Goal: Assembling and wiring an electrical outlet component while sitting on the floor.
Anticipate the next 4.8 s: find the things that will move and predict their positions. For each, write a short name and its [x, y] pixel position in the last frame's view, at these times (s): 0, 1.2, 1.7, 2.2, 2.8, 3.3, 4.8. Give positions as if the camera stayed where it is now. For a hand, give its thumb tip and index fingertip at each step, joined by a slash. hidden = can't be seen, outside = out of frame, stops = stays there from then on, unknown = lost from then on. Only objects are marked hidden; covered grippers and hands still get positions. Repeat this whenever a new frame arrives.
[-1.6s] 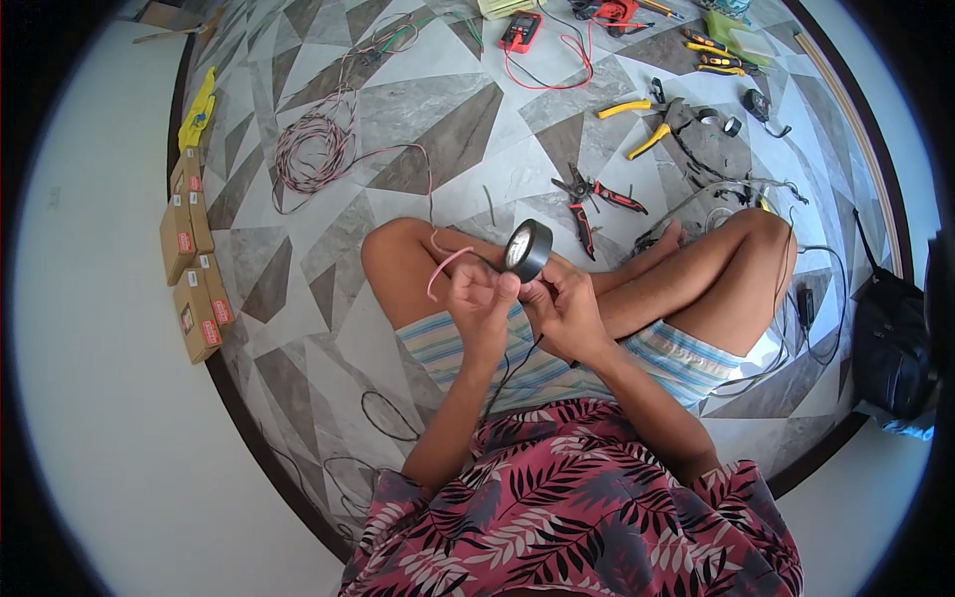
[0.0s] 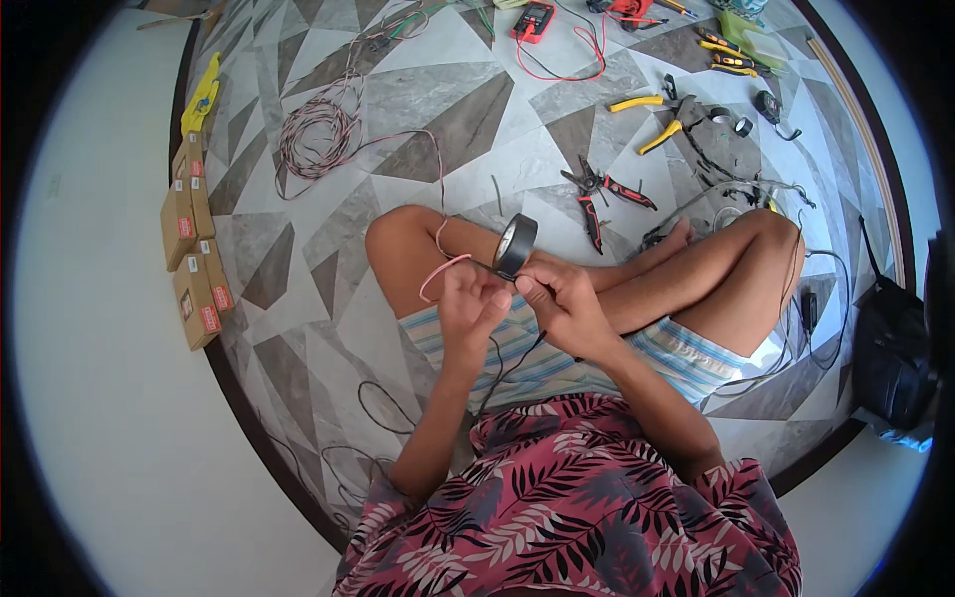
black electrical tape roll: [515, 245] [512, 238] [533, 233] [521, 270] [509, 294] [506, 251] [499, 280]
coiled pink and black wire: [440, 233] [448, 224] [466, 225] [440, 225] [404, 241] [434, 232] [422, 210]
black power cable: [522, 358] [518, 346] [552, 327] [524, 345] [525, 342] [531, 362] [514, 362]
left hand: [504, 301]/[480, 246] [499, 310]/[503, 283] [480, 284]/[499, 261] [541, 298]/[542, 244] [526, 301]/[516, 275] [515, 300]/[493, 257] [496, 316]/[478, 264]
right hand: [518, 284]/[517, 283] [522, 278]/[519, 280] [537, 274]/[531, 280] [560, 288]/[556, 308] [533, 280]/[531, 284] [520, 288]/[518, 290] [526, 295]/[522, 289]

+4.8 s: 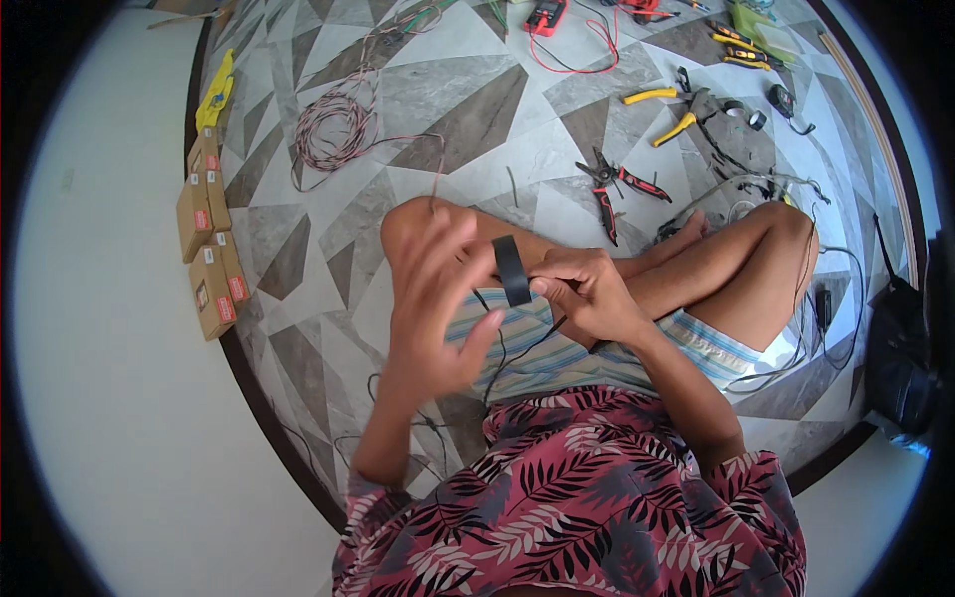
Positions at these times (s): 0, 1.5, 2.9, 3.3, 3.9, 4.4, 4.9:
black electrical tape roll: [510, 270] [502, 216] [515, 266] [520, 263] [535, 266] [525, 239] [516, 272]
coiled pink and black wire: [434, 201] [436, 194] [460, 181] [460, 188] [453, 191] [456, 200] [451, 191]
black power cable: [525, 352] [530, 348] [549, 359] [544, 357] [551, 364] [544, 369] [556, 368]
left hand: [506, 304]/[488, 252] [493, 237]/[491, 218] [495, 239]/[491, 237] [495, 225]/[490, 230] [506, 240]/[502, 214] [514, 257]/[525, 240] [499, 268]/[504, 245]
right hand: [537, 285]/[534, 280] [509, 331]/[532, 264] [503, 295]/[508, 258] [501, 288]/[509, 246] [538, 261]/[518, 258] [522, 289]/[551, 229] [509, 301]/[512, 236]

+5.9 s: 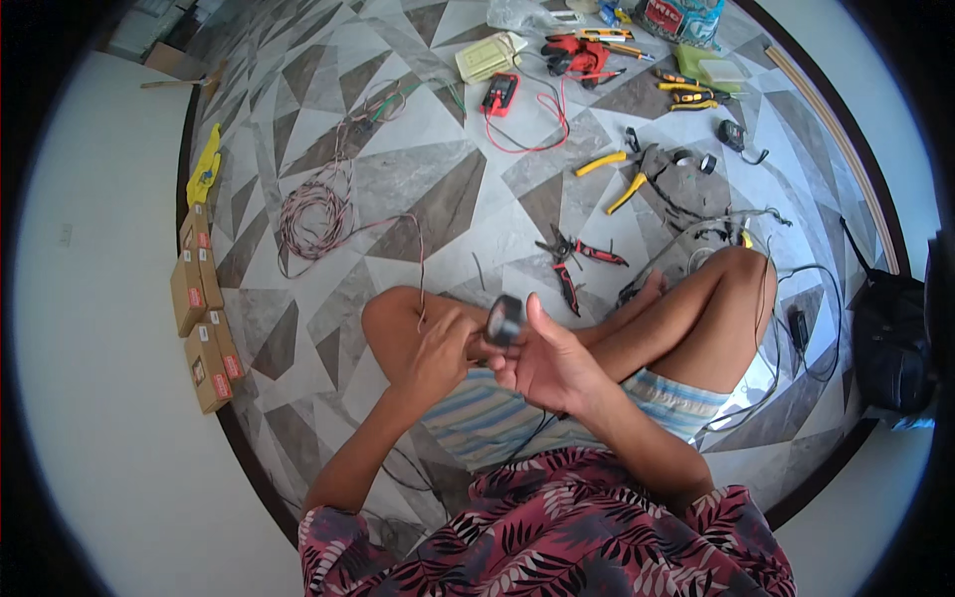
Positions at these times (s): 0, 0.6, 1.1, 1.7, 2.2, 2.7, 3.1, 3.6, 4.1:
black electrical tape roll: [504, 319] [477, 305] [482, 345] [496, 344] [489, 320] [488, 331] [480, 344] [483, 330] [444, 295]
coiled pink and black wire: [422, 284] [423, 284] [420, 282] [410, 283] [413, 298] [409, 292] [403, 280] [419, 262] [424, 239]
black power cable: [533, 434] [523, 441] [528, 436] [532, 437] [526, 444] [549, 438] [546, 443] [541, 433] [512, 405]
left hand: [474, 339]/[474, 328] [468, 319]/[466, 340] [462, 331]/[458, 325] [463, 344]/[472, 328] [478, 365]/[492, 355] [456, 354]/[469, 344] [451, 332]/[455, 321] [448, 321]/[462, 306] [422, 284]/[423, 281]
right hand: [522, 309]/[492, 326] [492, 353]/[503, 305] [485, 359]/[499, 361] [472, 378]/[475, 348] [486, 322]/[509, 284] [474, 373]/[484, 295] [462, 367]/[483, 332] [467, 359]/[469, 295] [434, 308]/[427, 287]

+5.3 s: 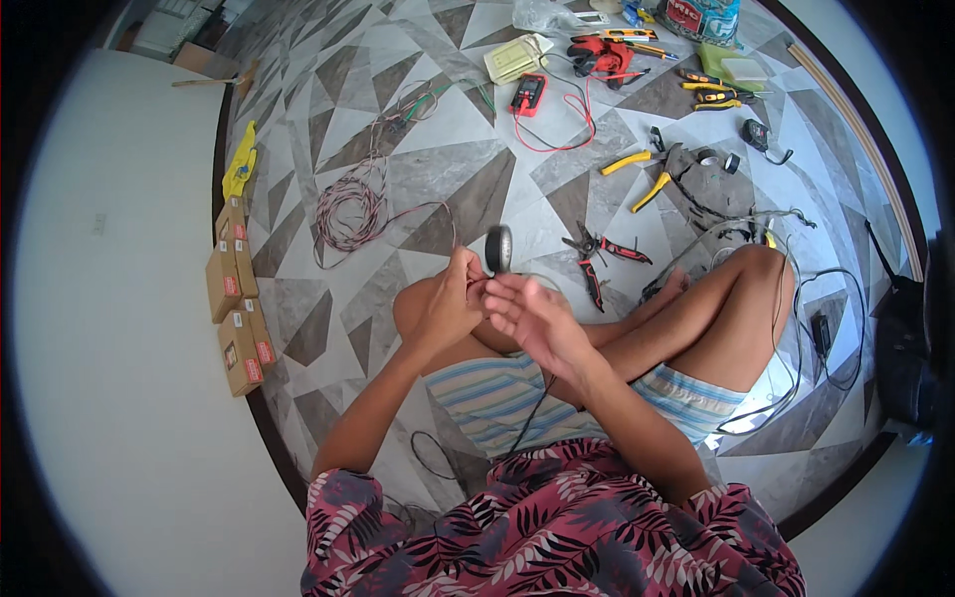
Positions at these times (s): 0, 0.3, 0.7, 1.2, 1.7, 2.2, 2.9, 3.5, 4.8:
black electrical tape roll: [498, 249] [504, 261] [504, 305] [497, 323] [505, 283] [488, 283] [492, 323] [489, 282] [502, 327]
coiled pink and black wire: [454, 231] [455, 239] [446, 247] [445, 251] [453, 247] stops
left hand: [479, 281]/[478, 265] [488, 289]/[503, 269] [484, 298]/[493, 284] [468, 305]/[475, 298] [473, 304]/[485, 293] [482, 290]/[476, 311] [471, 303]/[483, 295] [481, 304]/[480, 295] [479, 307]/[494, 298]
right hand: [518, 288]/[503, 287] [505, 307]/[531, 263] [498, 324]/[499, 310] [489, 348]/[488, 305] [514, 274]/[502, 295] [498, 320]/[511, 286] [492, 335]/[497, 307] [503, 321]/[504, 327] [489, 345]/[499, 319]

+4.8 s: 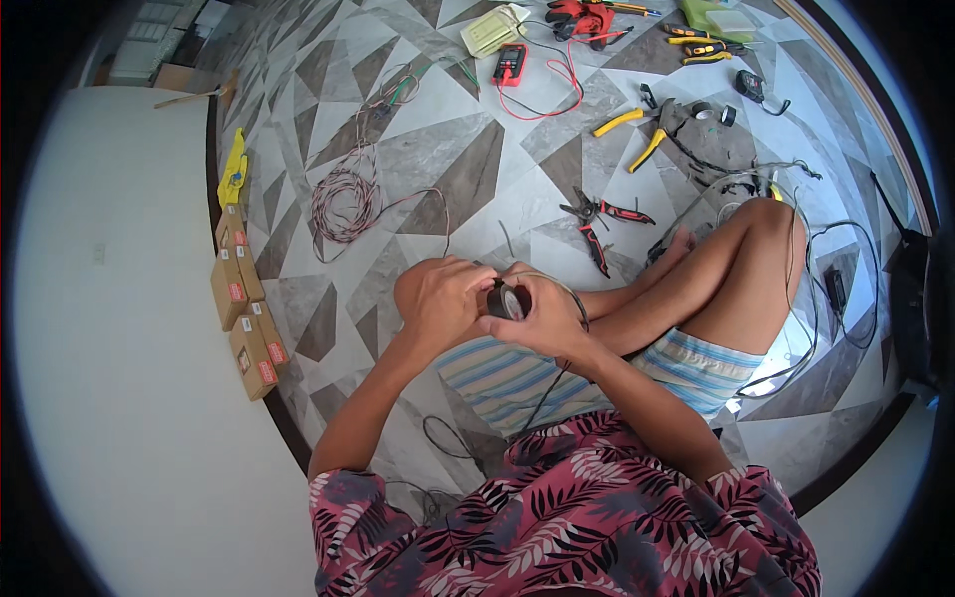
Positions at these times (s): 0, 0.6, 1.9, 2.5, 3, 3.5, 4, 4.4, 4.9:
black electrical tape roll: [506, 303] [492, 265] [473, 256] [670, 264] [836, 287] [775, 360] [775, 360] hidden hidden
coiled pink and black wire: [448, 230] [448, 234] [455, 217] [441, 199] [449, 221] [461, 249] [443, 245] [459, 237] [467, 222]
black power cable: [548, 393] [542, 405] [522, 381] [485, 364] [495, 401] [562, 372] [584, 377] [568, 384] [549, 350]
left hand: [478, 285]/[492, 274] [478, 289]/[482, 292] [445, 247]/[442, 247] [434, 226]/[430, 220] [458, 257]/[460, 263] [504, 292]/[523, 304] [523, 308]/[514, 272] [481, 312]/[476, 299] [376, 315]/[369, 309]
right hand: [491, 323]/[499, 296] [499, 317]/[507, 296] [461, 260]/[476, 266] [444, 266]/[455, 260] [830, 287]/[830, 268] [833, 292]/[832, 278] [552, 310]/[554, 301] [541, 222]/[553, 231] [508, 161]/[495, 157]

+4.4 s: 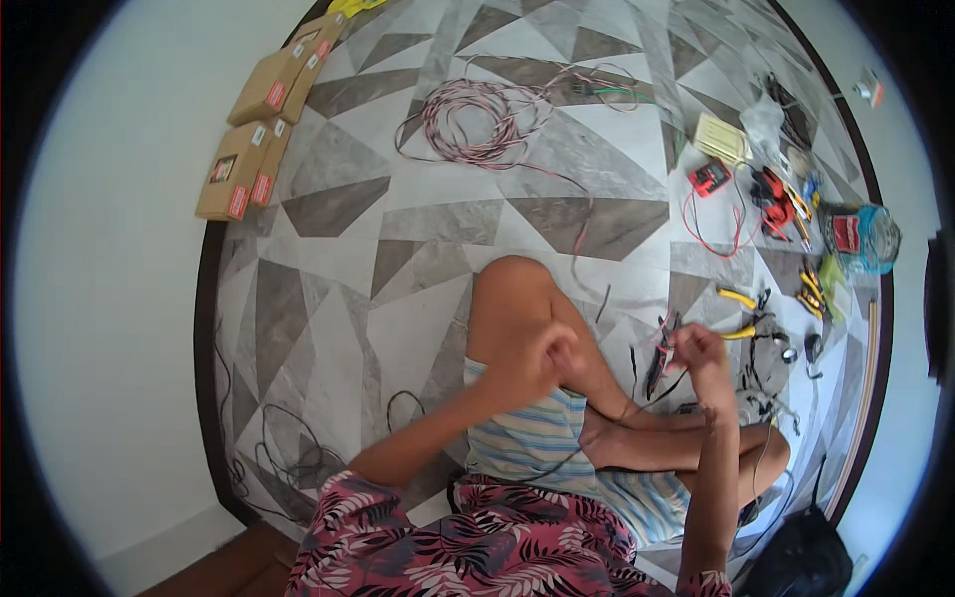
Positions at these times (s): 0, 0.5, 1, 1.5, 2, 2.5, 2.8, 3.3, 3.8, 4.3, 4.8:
coiled pink and black wire: [576, 269] [575, 250] [578, 226] [572, 216] [573, 177] stops
black power cable: [567, 460] [571, 422] [539, 445] [347, 482] [327, 464] [312, 464] [310, 461] [350, 342] [596, 236] [542, 231] [542, 231]
left hand: [571, 364]/[569, 347] [434, 262]/[429, 250] [349, 442]/[337, 431] [349, 392]/[352, 389] [291, 414]/[287, 405] [230, 372]/[204, 377] [245, 366]/[226, 369] [457, 255]/[462, 236] [539, 267]/[543, 258] [672, 236]/[672, 229] [708, 190]/[704, 170]
right hand: [673, 338]/[666, 346] [663, 252]/[656, 237] [584, 385]/[580, 366] [540, 289]/[542, 287] [423, 441]/[425, 419] [743, 233]/[743, 221] [790, 346]/[790, 344] [533, 267]/[550, 234] [647, 260]/[648, 261] [733, 220]/[751, 223] [770, 225]/[775, 240]

